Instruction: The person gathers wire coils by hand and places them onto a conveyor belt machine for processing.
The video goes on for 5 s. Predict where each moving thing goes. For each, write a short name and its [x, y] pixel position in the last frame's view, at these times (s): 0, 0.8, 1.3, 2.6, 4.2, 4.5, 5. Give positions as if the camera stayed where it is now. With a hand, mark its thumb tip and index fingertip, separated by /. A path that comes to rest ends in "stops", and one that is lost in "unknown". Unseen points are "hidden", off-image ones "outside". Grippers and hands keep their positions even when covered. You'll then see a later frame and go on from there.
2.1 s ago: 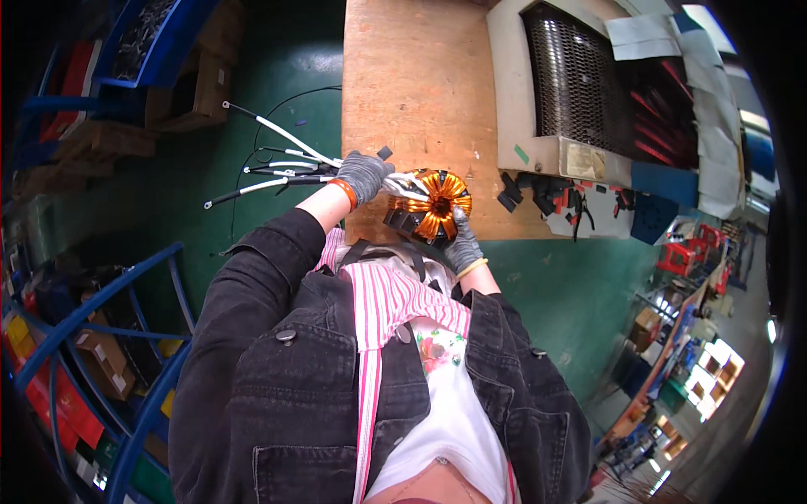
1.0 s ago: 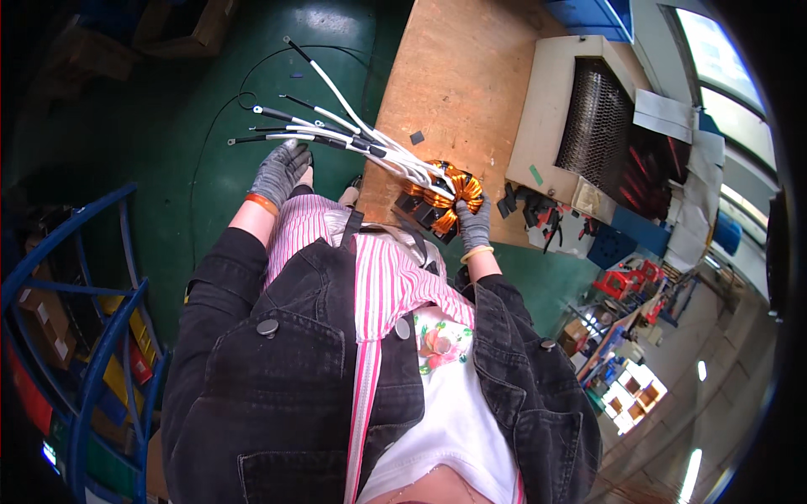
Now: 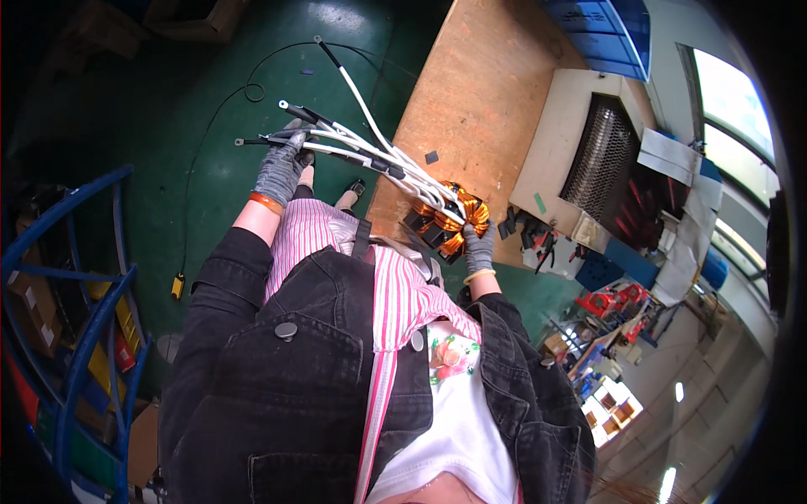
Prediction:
left hand: [300, 135]/[300, 121] [298, 131]/[299, 125] [293, 128]/[297, 124] [277, 135]/[284, 130] [296, 147]/[309, 143] [301, 139]/[313, 141] [304, 151]/[308, 151]

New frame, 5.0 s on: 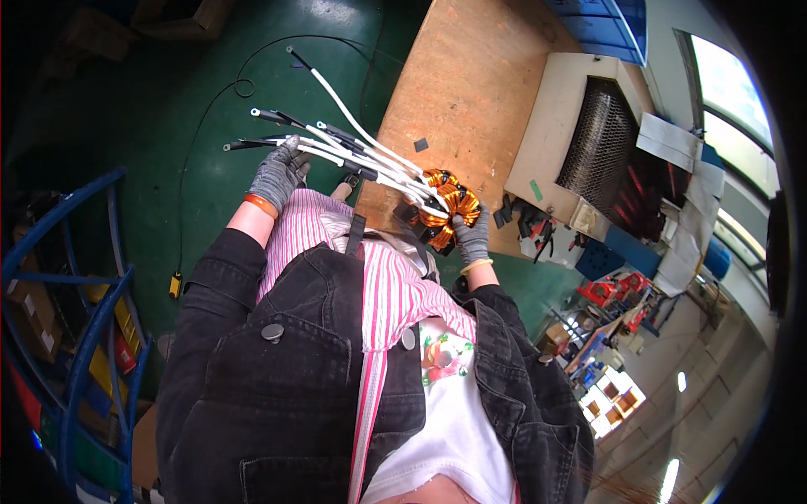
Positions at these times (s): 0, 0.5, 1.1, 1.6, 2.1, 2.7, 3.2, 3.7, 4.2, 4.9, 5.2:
copper toroidal coil with white leads: [441, 209] [440, 207] [441, 208] [441, 208] [440, 208] [444, 211] [441, 207] [495, 198] [644, 188] [624, 165] [633, 175]
left hand: [292, 139]/[296, 140] [289, 142]/[295, 141] [283, 140]/[290, 141] [270, 142]/[280, 141] [283, 171]/[289, 178] [384, 177]/[403, 160] [384, 171]/[389, 162] [419, 146]/[426, 137] [615, 128]/[619, 125] [606, 131]/[608, 124] [605, 131]/[609, 121]
right hand: [455, 215]/[473, 199] [453, 215]/[473, 198] [454, 215]/[473, 200] [456, 216]/[475, 200] [453, 216]/[473, 200] [455, 221]/[456, 207] [455, 228]/[434, 209] [505, 229]/[477, 191] [647, 213]/[639, 188] [629, 180]/[621, 174] [638, 202]/[628, 203]

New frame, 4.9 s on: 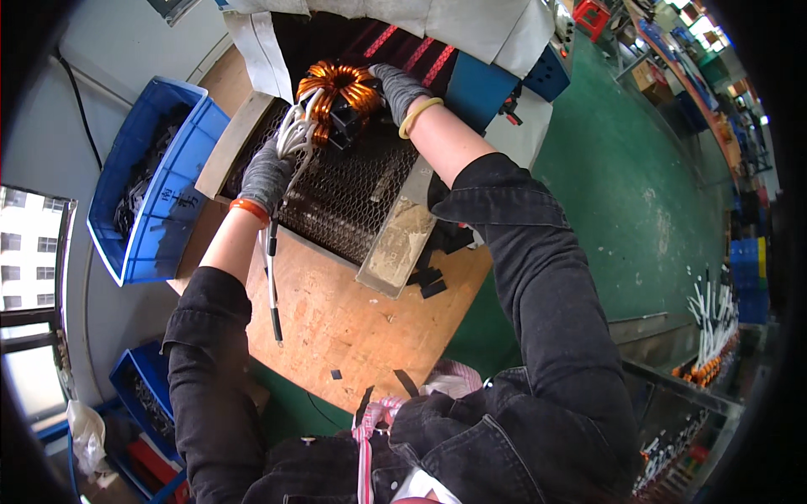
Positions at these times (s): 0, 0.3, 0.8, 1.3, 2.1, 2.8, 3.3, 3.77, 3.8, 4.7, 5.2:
left hand: [289, 157]/[284, 146] [290, 162]/[279, 146] [213, 268]/[200, 243] [312, 387]/[306, 374] [535, 315]/[529, 304] [618, 159]/[610, 152] [625, 103]/[616, 101] [613, 49]/[605, 48] [612, 45]/[604, 43] [577, 10]/[570, 9] outside
right hand: [369, 70]/[367, 80] [376, 90]/[402, 80] [496, 296]/[483, 272] [502, 357]/[493, 349] [583, 271]/[578, 271] [631, 197]/[625, 200] [641, 130]/[637, 133] [622, 79]/[619, 82] [621, 76]/[618, 79] [560, 14]/[557, 19] outside/[534, 3]

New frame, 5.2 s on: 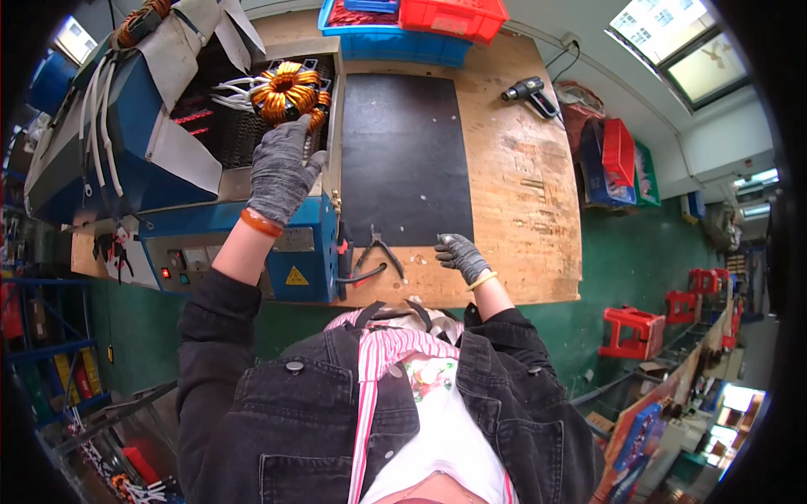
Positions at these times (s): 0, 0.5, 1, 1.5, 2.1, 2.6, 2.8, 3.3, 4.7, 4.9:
double copper coil assembly with white leads: [290, 96] [301, 88] [312, 92] [323, 97] [469, 188] [488, 252] [479, 264] [469, 275] [463, 272] [462, 269]
left hand: [318, 153]/[308, 116] [323, 109]/[305, 73] [336, 109]/[331, 69] [342, 113]/[323, 73] [470, 216]/[495, 196] [480, 273]/[501, 266] [471, 286]/[489, 275] [462, 295]/[481, 285] [440, 293]/[456, 278] [436, 292]/[451, 275]
right hand: [445, 232]/[441, 236] [363, 128]/[361, 135] [344, 106]/[334, 111] [355, 84]/[330, 93] [491, 186]/[480, 173] [523, 252]/[501, 236] [510, 260]/[490, 250] [496, 270]/[492, 271] [481, 187]/[477, 187] [479, 189]/[479, 183]

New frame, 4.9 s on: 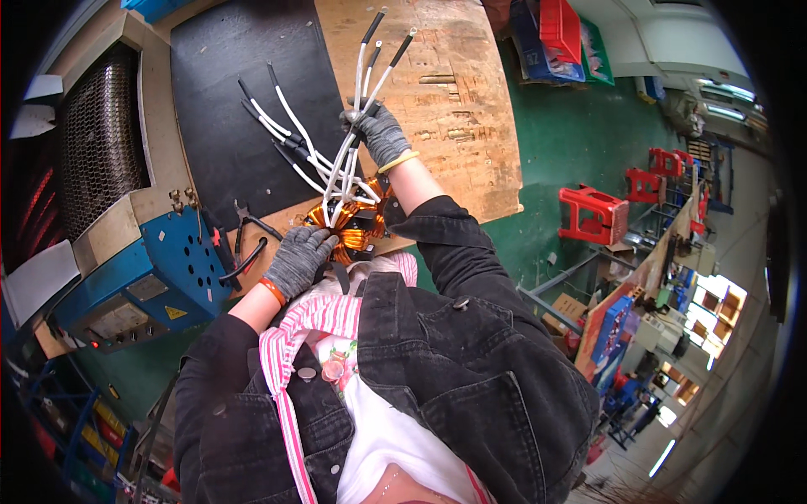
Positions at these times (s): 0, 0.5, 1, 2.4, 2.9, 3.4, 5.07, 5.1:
left hand: [324, 261]/[336, 238] [325, 261]/[333, 238] [326, 258]/[334, 239] [325, 249]/[328, 233] [321, 251]/[323, 238] [316, 252]/[318, 245] [312, 255]/[312, 250] [312, 255]/[313, 250]
right hand: [350, 113]/[351, 103] [352, 121]/[351, 100] [374, 111]/[366, 109] [367, 111]/[362, 106] [368, 113]/[364, 109] [369, 114]/[364, 110] [354, 121]/[355, 112] [354, 121]/[355, 112]

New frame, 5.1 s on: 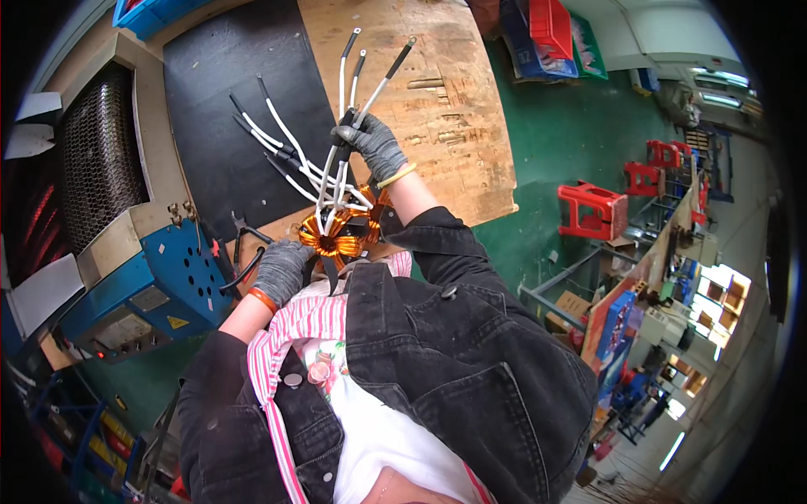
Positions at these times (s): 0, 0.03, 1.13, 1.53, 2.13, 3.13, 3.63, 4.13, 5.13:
left hand: [308, 264]/[308, 258] [308, 263]/[308, 258] [307, 267]/[306, 260] [307, 266]/[308, 258] [314, 266]/[313, 261] [310, 269]/[312, 259] [310, 269]/[312, 257] [330, 252]/[319, 253] [324, 245]/[312, 247]
right hand: [342, 131]/[342, 122] [342, 130]/[342, 121] [344, 128]/[343, 123] [350, 132]/[347, 118] [359, 130]/[357, 126] [349, 143]/[360, 135] [352, 144]/[362, 136] [366, 177]/[378, 176] [368, 183]/[391, 178]

